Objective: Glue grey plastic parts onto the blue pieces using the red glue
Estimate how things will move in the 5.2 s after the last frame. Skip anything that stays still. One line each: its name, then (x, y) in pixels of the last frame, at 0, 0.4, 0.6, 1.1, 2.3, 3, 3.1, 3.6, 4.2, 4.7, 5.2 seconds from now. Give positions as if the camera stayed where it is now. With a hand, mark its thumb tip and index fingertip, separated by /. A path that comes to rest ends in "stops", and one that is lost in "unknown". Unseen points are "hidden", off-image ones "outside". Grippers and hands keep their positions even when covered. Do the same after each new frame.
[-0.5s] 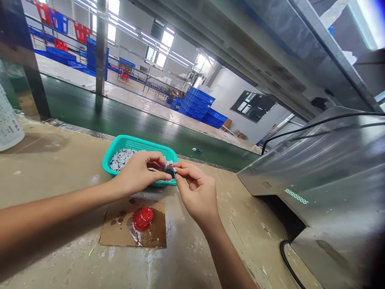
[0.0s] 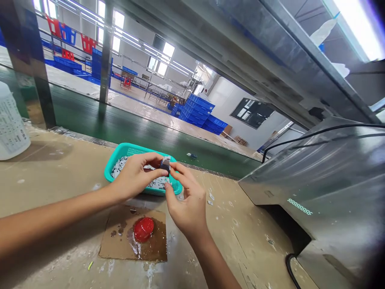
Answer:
blue piece with grey tip: (165, 166) (176, 166) (179, 166) (144, 142) (134, 127) (111, 133) stops
blue piece with grey tip: (191, 156) (191, 156) (191, 156) (191, 156) (191, 156) (168, 155) (165, 155) (147, 155) (145, 159) (149, 160) (155, 161)
small grey plastic part: hidden hidden hidden hidden hidden (181, 160) (184, 160) (169, 234) (163, 238) (163, 244) (166, 247)
left hand: (168, 172)/(167, 168) (172, 168)/(183, 165) (175, 170)/(186, 164) (145, 142)/(153, 140) (135, 132)/(135, 134) unknown
right hand: (170, 181)/(165, 169) (172, 175)/(164, 153) (167, 175)/(165, 158) (172, 170)/(171, 168) (166, 172)/(156, 172) (181, 159)/(180, 159) (184, 161)/(183, 159) (170, 238)/(170, 234) (165, 238)/(163, 238) (165, 246)/(165, 245) (167, 248)/(166, 248)

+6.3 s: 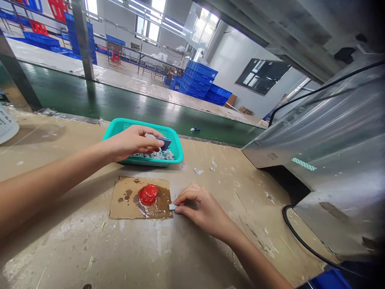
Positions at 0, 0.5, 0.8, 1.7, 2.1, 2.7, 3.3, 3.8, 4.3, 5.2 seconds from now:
blue piece with grey tip: (164, 144) (164, 139) (163, 139) hidden (101, 69) (35, 88) (35, 88) (35, 88) (35, 88) hidden
blue piece with grey tip: (195, 130) (195, 130) (195, 130) (195, 130) (195, 130) (170, 110) hidden hidden hidden (148, 130)
small grey plastic part: (173, 206) (182, 169) (174, 146) hidden hidden hidden hidden hidden hidden hidden
small grey plastic part: hidden hidden hidden hidden hidden (191, 169) (170, 198) (168, 192) (170, 190) (178, 180)
left hand: (165, 143)/(165, 140) (170, 150)/(169, 145) (169, 149)/(169, 147) (124, 96)/(129, 96) (111, 97)/(114, 94) (160, 126)/(165, 122) (136, 82)/(143, 82) (128, 95)/(132, 91) (130, 95)/(132, 92) (162, 148)/(159, 142)
right hand: (175, 206)/(173, 207) (185, 170)/(183, 169) (176, 146)/(177, 144) (168, 137)/(162, 125) unknown

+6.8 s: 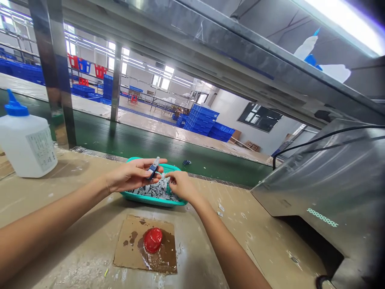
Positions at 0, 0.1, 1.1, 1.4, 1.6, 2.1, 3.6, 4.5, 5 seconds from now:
blue piece with grey tip: (153, 169) (154, 167) (119, 148) stops
blue piece with grey tip: (186, 162) (186, 162) (169, 148) (164, 145) (154, 154) (159, 171) (163, 176) (118, 156) (118, 156)
small grey plastic part: hidden hidden (190, 203) (183, 214) (174, 234) (174, 239) hidden hidden hidden
white glue bottle with blue nozzle: (28, 144) (28, 144) (28, 144) (28, 144) (28, 144) (28, 144) (28, 144) (28, 144) (70, 174)
left hand: (153, 175)/(164, 163) (152, 177)/(166, 162) (174, 160)/(173, 157) (162, 148)/(162, 145) (153, 158)/(151, 153) (162, 172)/(161, 166) (166, 164)/(168, 165) (71, 139)/(29, 97) (70, 184)/(65, 157)
right hand: (168, 183)/(163, 181) (174, 181)/(168, 179) (189, 202)/(189, 202) (184, 216)/(183, 214) (177, 238)/(174, 238) (177, 240)/(175, 240) (173, 187)/(171, 168) (190, 195)/(187, 185) (195, 195)/(191, 185)

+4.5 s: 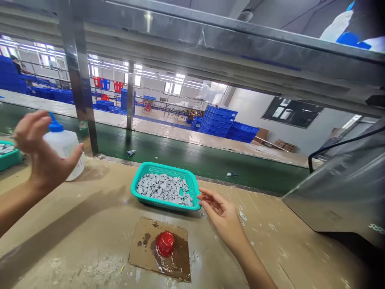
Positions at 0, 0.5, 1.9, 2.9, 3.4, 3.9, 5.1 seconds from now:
blue piece with grey tip: (232, 174) (232, 174) (232, 174) (232, 174) (232, 174) (232, 174) (162, 168)
white glue bottle with blue nozzle: (65, 151) (94, 179) (114, 208) (111, 209) (93, 185) (75, 161) (75, 161)
left hand: (94, 149)/(66, 120) (94, 188)/(90, 164) (114, 212)/(135, 204) (108, 213)/(132, 201) unknown
right hand: (203, 201)/(200, 190) (209, 201)/(205, 191) (224, 196)/(219, 190) (222, 199)/(216, 193) (214, 193)/(210, 186) (188, 193)/(182, 192) (192, 253)/(198, 256)

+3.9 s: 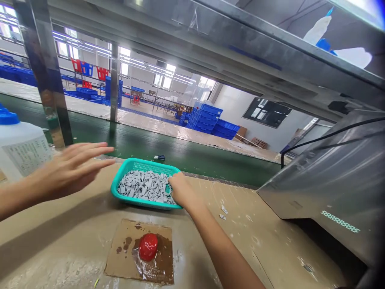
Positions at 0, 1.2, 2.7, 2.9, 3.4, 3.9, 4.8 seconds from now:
blue piece with grey tip: (159, 158) (142, 169) (151, 185) (156, 191) (157, 201) (157, 213) (158, 214)
small grey plastic part: hidden (174, 246) (169, 247) (169, 249) (169, 249) (176, 231) (169, 216)
left hand: (110, 164)/(126, 160) (148, 166)/(149, 158) (155, 187)/(162, 181) (160, 192)/(165, 190) (163, 201)/(163, 194) (165, 220)/(165, 212) (169, 223)/(164, 223)
right hand: (173, 189)/(167, 189) (174, 252)/(180, 254) (175, 251)/(170, 257) (176, 251)/(170, 259) (176, 251)/(170, 259) (181, 238)/(178, 240) (173, 228)/(163, 217)

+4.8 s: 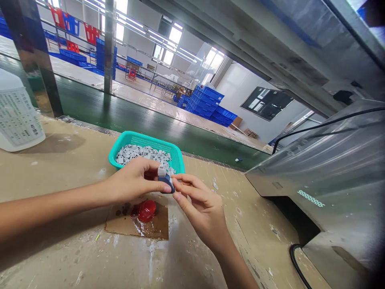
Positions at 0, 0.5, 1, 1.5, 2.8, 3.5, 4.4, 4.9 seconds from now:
blue piece with grey tip: (166, 178) (137, 116) (128, 120) (118, 109) (99, 113) stops
small grey plastic part: hidden hidden hidden hidden (175, 173) (177, 195) (167, 209) (167, 207)
left hand: (173, 189)/(167, 190) (153, 131)/(150, 134) (140, 125)/(148, 133) (124, 113)/(128, 118) (179, 173)/(181, 170) (169, 166)/(171, 163) (136, 147)/(140, 143) (136, 147)/(140, 143)
right hand: (176, 194)/(167, 184) (182, 156)/(177, 148) (157, 163)/(159, 161) (177, 170)/(170, 165) (176, 180)/(176, 176) (184, 200)/(177, 200) (175, 212)/(166, 214) (174, 211)/(166, 211)

